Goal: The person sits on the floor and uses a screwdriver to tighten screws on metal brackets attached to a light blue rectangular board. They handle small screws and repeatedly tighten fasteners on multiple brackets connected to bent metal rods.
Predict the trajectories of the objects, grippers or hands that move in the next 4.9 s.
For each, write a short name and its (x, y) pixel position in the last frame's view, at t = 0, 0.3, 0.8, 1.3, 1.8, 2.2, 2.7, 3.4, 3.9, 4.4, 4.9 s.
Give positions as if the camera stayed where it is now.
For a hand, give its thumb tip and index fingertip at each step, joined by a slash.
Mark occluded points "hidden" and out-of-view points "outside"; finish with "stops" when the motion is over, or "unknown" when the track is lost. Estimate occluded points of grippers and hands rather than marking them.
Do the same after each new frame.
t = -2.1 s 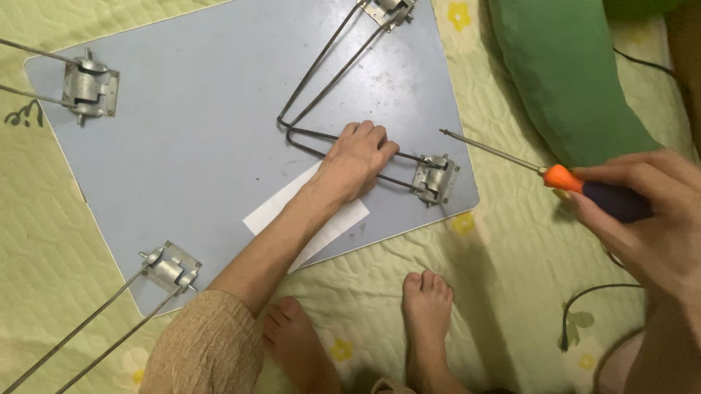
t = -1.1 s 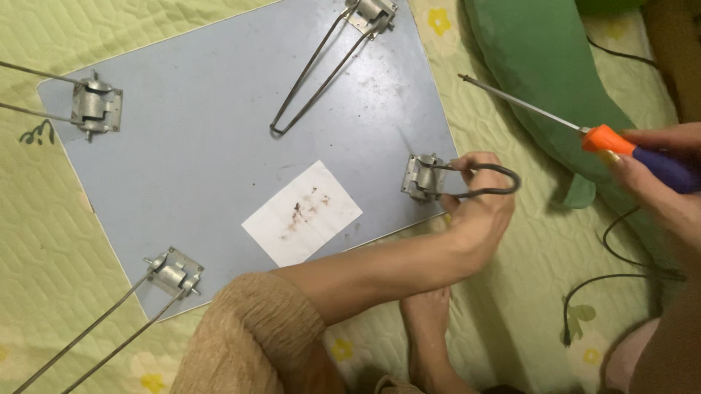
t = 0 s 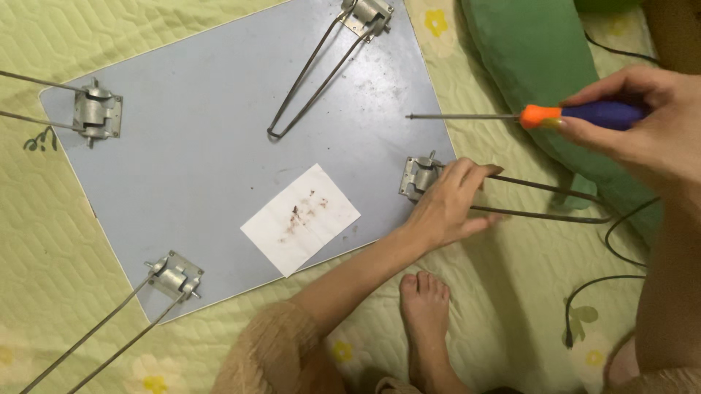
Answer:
orange and navy screwdriver: (533, 116) (520, 116) (486, 137) (509, 130) (486, 146) (478, 147) (467, 147) (467, 138) (457, 151) (466, 147) (474, 152)
folding metal hairpin leg: (520, 199) (523, 206) (529, 211) (516, 207) stops
stained white paper: (300, 220) (300, 220) (300, 220) (249, 245) (250, 242) (259, 212) (251, 207) stops
small dark screw: (409, 116) (409, 127) (408, 162) (415, 158) (408, 169) (406, 167) (407, 170) hidden hidden hidden hidden
left hand: (499, 223)/(499, 169) (514, 204)/(500, 181) (516, 195)/(500, 187) (315, 241)/(269, 214) (339, 219)/(286, 191) (349, 206)/(299, 176) (395, 156)/(392, 130) (473, 153)/(474, 132) (477, 174)/(468, 150) (482, 159)/(467, 138) (483, 165)/(476, 143)
right hand: (563, 120)/(580, 104) (547, 118)/(560, 94) (507, 141)/(514, 118) (532, 128)/(534, 115) (505, 148)/(516, 127) (498, 153)/(506, 130) (482, 154)/(491, 131) (499, 147)/(492, 115) (477, 162)/(474, 116) (480, 140)/(499, 111) (498, 143)/(533, 141)

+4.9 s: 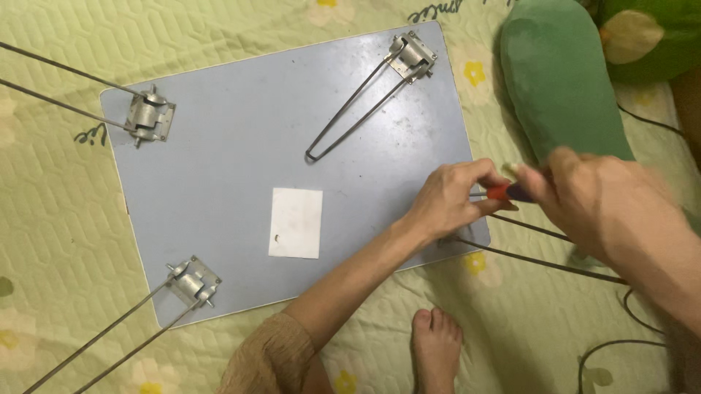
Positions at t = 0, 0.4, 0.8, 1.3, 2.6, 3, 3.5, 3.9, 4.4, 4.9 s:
orange and navy screwdriver: (499, 193) (499, 198) (496, 179) (488, 188) (486, 180) (484, 177) (484, 196) (485, 186) (484, 183) (478, 185)
left hand: (507, 206)/(501, 184) (500, 212)/(506, 184) (497, 194)/(503, 170) (501, 208)/(488, 180) (484, 194)/(496, 179) (492, 188)/(479, 172) (486, 214)/(491, 183) (487, 201)/(484, 181) (488, 199)/(487, 178) (339, 209)/(331, 203)
right hand: (523, 185)/(557, 185) (521, 200)/(537, 188) (530, 199)/(524, 168) (523, 175)/(572, 188) (508, 191)/(529, 175) (507, 177)/(521, 158) (515, 202)/(551, 193) (529, 199)/(515, 173) (503, 186)/(545, 182) (493, 191)/(519, 185)

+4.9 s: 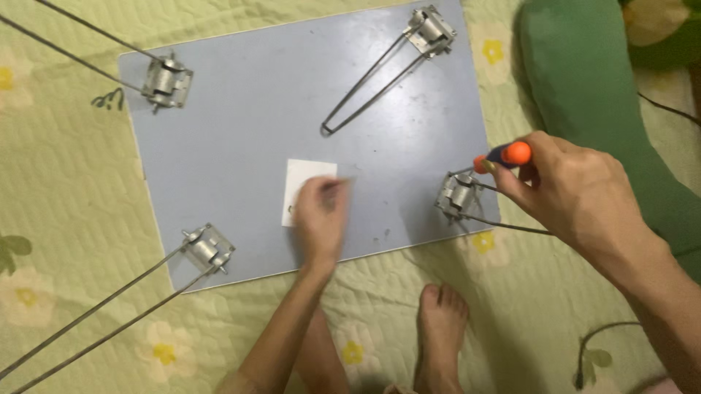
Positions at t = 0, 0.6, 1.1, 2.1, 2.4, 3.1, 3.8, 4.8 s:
orange and navy screwdriver: (486, 163) (460, 172) (446, 180) (405, 195) (405, 199) (419, 218) (398, 241) (524, 216)
stained white paper: (309, 190) (302, 201) (296, 195) (330, 205) (331, 204) stops
small dark screw: hidden hidden hidden (325, 198) (329, 200) (302, 173) (310, 173) hidden
left hand: (345, 185)/(336, 179) (282, 227)/(275, 224) (309, 222)/(304, 216) (323, 207)/(321, 196) (326, 207)/(323, 199) (296, 178)/(307, 173) (308, 174)/(319, 174) (392, 202)/(396, 202)
right hand: (501, 169)/(527, 163) (486, 168)/(503, 156) (474, 177)/(491, 165) (432, 202)/(435, 181) (431, 205)/(434, 183) (465, 240)/(470, 213) (441, 288)/(440, 250) (546, 234)/(549, 210)

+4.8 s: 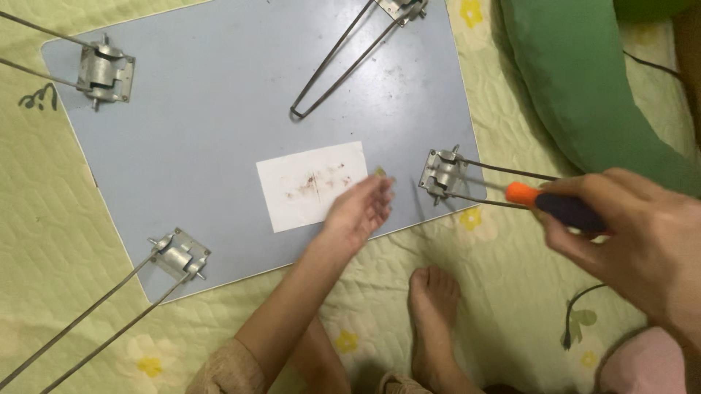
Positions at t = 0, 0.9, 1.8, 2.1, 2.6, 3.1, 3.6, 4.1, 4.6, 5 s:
orange and navy screwdriver: (521, 195) (528, 168) (509, 192) (488, 184) (468, 163) (465, 158) (461, 158) (471, 150) (471, 161) (469, 162)
small dark screw: hidden (399, 137) (428, 182) (432, 185) (431, 184) hidden hidden hidden hidden hidden
left hand: (379, 178)/(383, 177) (473, 231)/(472, 180) (486, 256)/(485, 192) (467, 259)/(471, 229) (442, 165)/(445, 139) (464, 171)/(463, 150) (458, 170)/(460, 149) (474, 173)/(471, 147) (485, 178)/(475, 150) (467, 183)/(475, 152)
right hand: (545, 215)/(549, 188) (564, 184)/(575, 156) (532, 199)/(540, 183) (508, 198)/(518, 179) (472, 173)/(500, 151) (481, 162)/(493, 143) (462, 165)/(487, 141) (490, 157)/(489, 132) (478, 151)/(535, 153) (490, 170)/(503, 151)

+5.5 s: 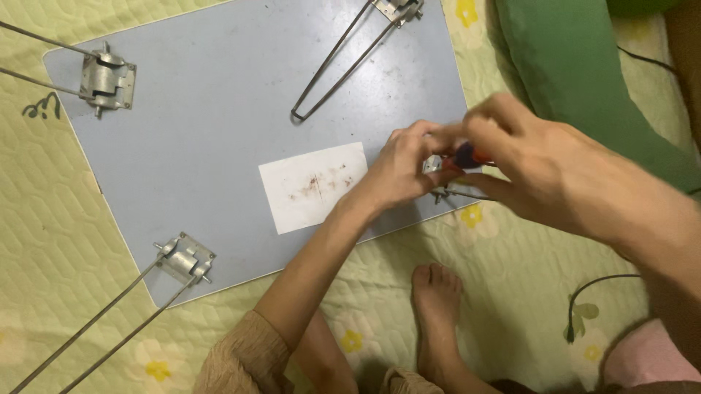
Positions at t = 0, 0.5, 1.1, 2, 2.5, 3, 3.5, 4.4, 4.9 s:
orange and navy screwdriver: (456, 161) (464, 168) (475, 172) (456, 157) (465, 164) (469, 176) (459, 157) (472, 160) (480, 161)
left hand: (460, 175)/(464, 148) (485, 176)/(460, 162) (489, 184)/(470, 159) (474, 160)/(450, 149) (469, 179)/(471, 154) (404, 146)/(407, 130) (464, 168)/(449, 149) (467, 180)/(458, 146) (468, 182)/(464, 156)
right hand: (463, 171)/(462, 131) (476, 155)/(524, 164) (500, 165)/(565, 180) (446, 137)/(502, 154) (514, 179)/(466, 162) (487, 176)/(494, 167) (476, 164)/(473, 131) (454, 172)/(458, 150) (487, 132)/(481, 175)

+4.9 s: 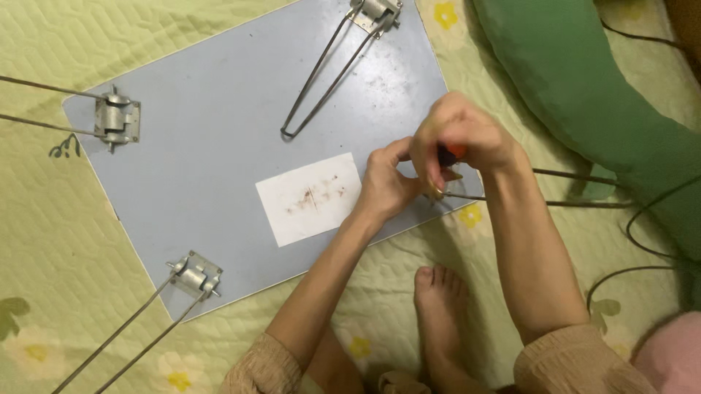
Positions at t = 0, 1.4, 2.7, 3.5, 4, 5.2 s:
orange and navy screwdriver: (449, 156) (476, 158) (481, 165) (473, 170) (465, 190) (215, 271)
small dark screw: hidden hidden hidden (420, 181) (407, 203) hidden
left hand: (446, 178)/(441, 153) (455, 180)/(456, 158) (451, 185)/(457, 156) (418, 179)/(424, 157) (382, 196)/(381, 174) (312, 237)/(275, 204)
right hand: (438, 128)/(445, 170) (530, 99)/(486, 153) (510, 129)/(481, 168) (499, 142)/(470, 172) (540, 193)/(525, 193) (212, 265)/(248, 264)

